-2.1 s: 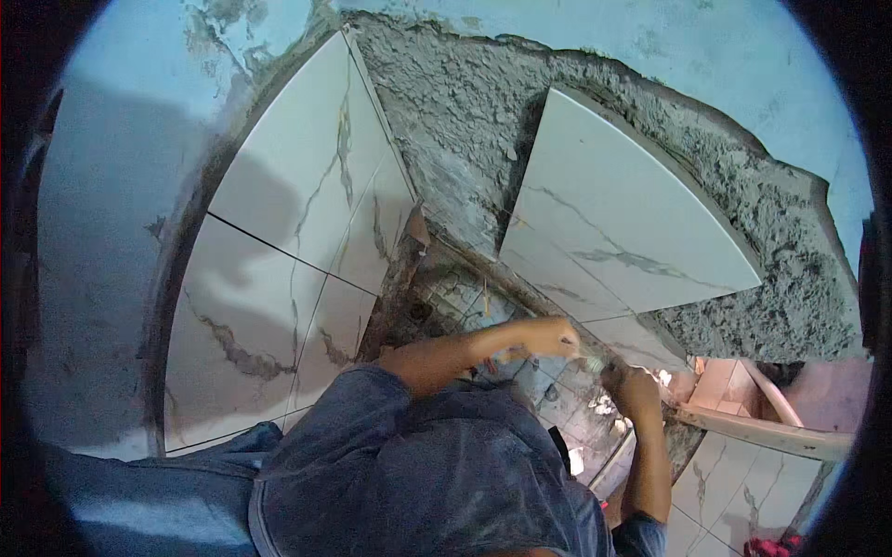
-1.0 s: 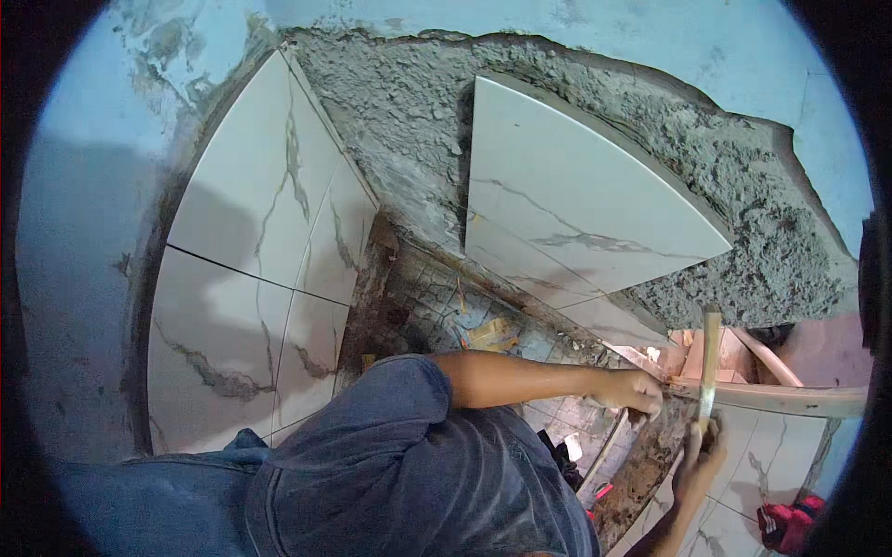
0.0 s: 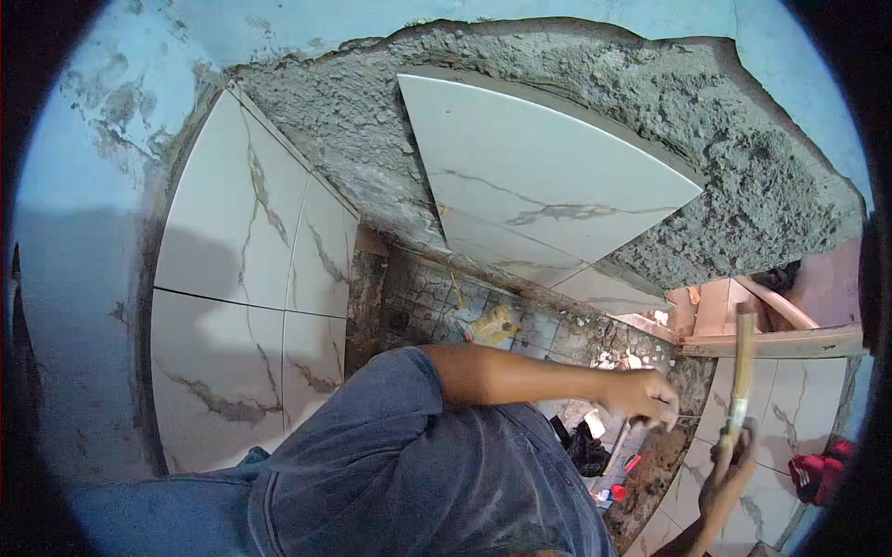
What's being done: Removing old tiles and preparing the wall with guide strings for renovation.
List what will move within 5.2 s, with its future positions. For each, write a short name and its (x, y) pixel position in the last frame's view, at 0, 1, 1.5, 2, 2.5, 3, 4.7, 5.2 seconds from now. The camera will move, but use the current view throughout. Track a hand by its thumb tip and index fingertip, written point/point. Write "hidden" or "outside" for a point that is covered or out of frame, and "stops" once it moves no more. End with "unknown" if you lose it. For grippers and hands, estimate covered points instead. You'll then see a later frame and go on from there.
wooden-handled hammer: (739, 398) (718, 394) (703, 384) (688, 387) (682, 386) (641, 419) (715, 378) (742, 344)
thin white guide string: (695, 416) (699, 413) (687, 402) (674, 391) (670, 397) (640, 416) (673, 362) (683, 361)
left hand: (671, 421)/(661, 430) (674, 423)/(673, 433) (661, 414)/(655, 417) (653, 394)/(647, 392) (653, 409)/(644, 396) (621, 405)/(620, 398) (635, 369)/(631, 370) (639, 366)/(629, 376)
right hand: (728, 440)/(744, 424) (716, 439)/(729, 418) (715, 421)/(721, 410) (701, 420)/(710, 402) (686, 431)/(692, 409) (662, 443)/(671, 426) (720, 440)/(736, 416) (724, 388)/(734, 377)

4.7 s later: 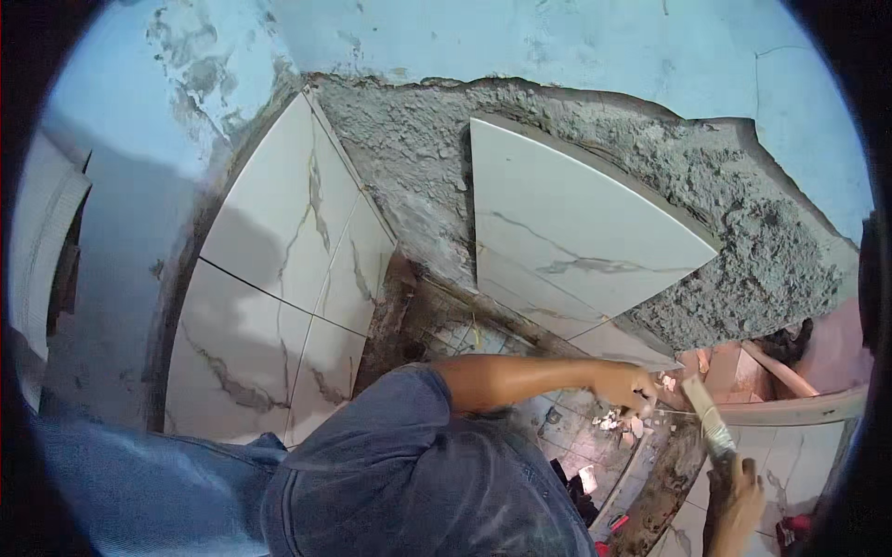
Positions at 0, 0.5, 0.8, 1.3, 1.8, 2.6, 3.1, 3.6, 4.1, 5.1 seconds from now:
wooden-handled hammer: (715, 430) (744, 400) (603, 462) (651, 401) (589, 401) (497, 321) (483, 323) (483, 322) (494, 330) (506, 353)
thin white guide string: (677, 412) (687, 411) (624, 431) (646, 417) (585, 395) (467, 312) (405, 239) (407, 239) (428, 249) (455, 327)
left hand: (642, 416)/(638, 418) (646, 412)/(635, 421) (629, 407)/(627, 404) (622, 425)/(631, 416) (570, 399)/(566, 390) (446, 309)/(446, 298) (374, 200)/(381, 204) (374, 204)/(380, 207) (391, 219)/(395, 224) (418, 316)/(410, 315)
right hand: (712, 489)/(730, 467) (722, 440)/(732, 431) (641, 484)/(634, 468) (653, 436)/(656, 428) (606, 419)/(614, 404) (497, 355)/(511, 333) (484, 361)/(495, 339) (483, 358)/(495, 339) (488, 366)/(503, 349) (498, 386)/(516, 372)

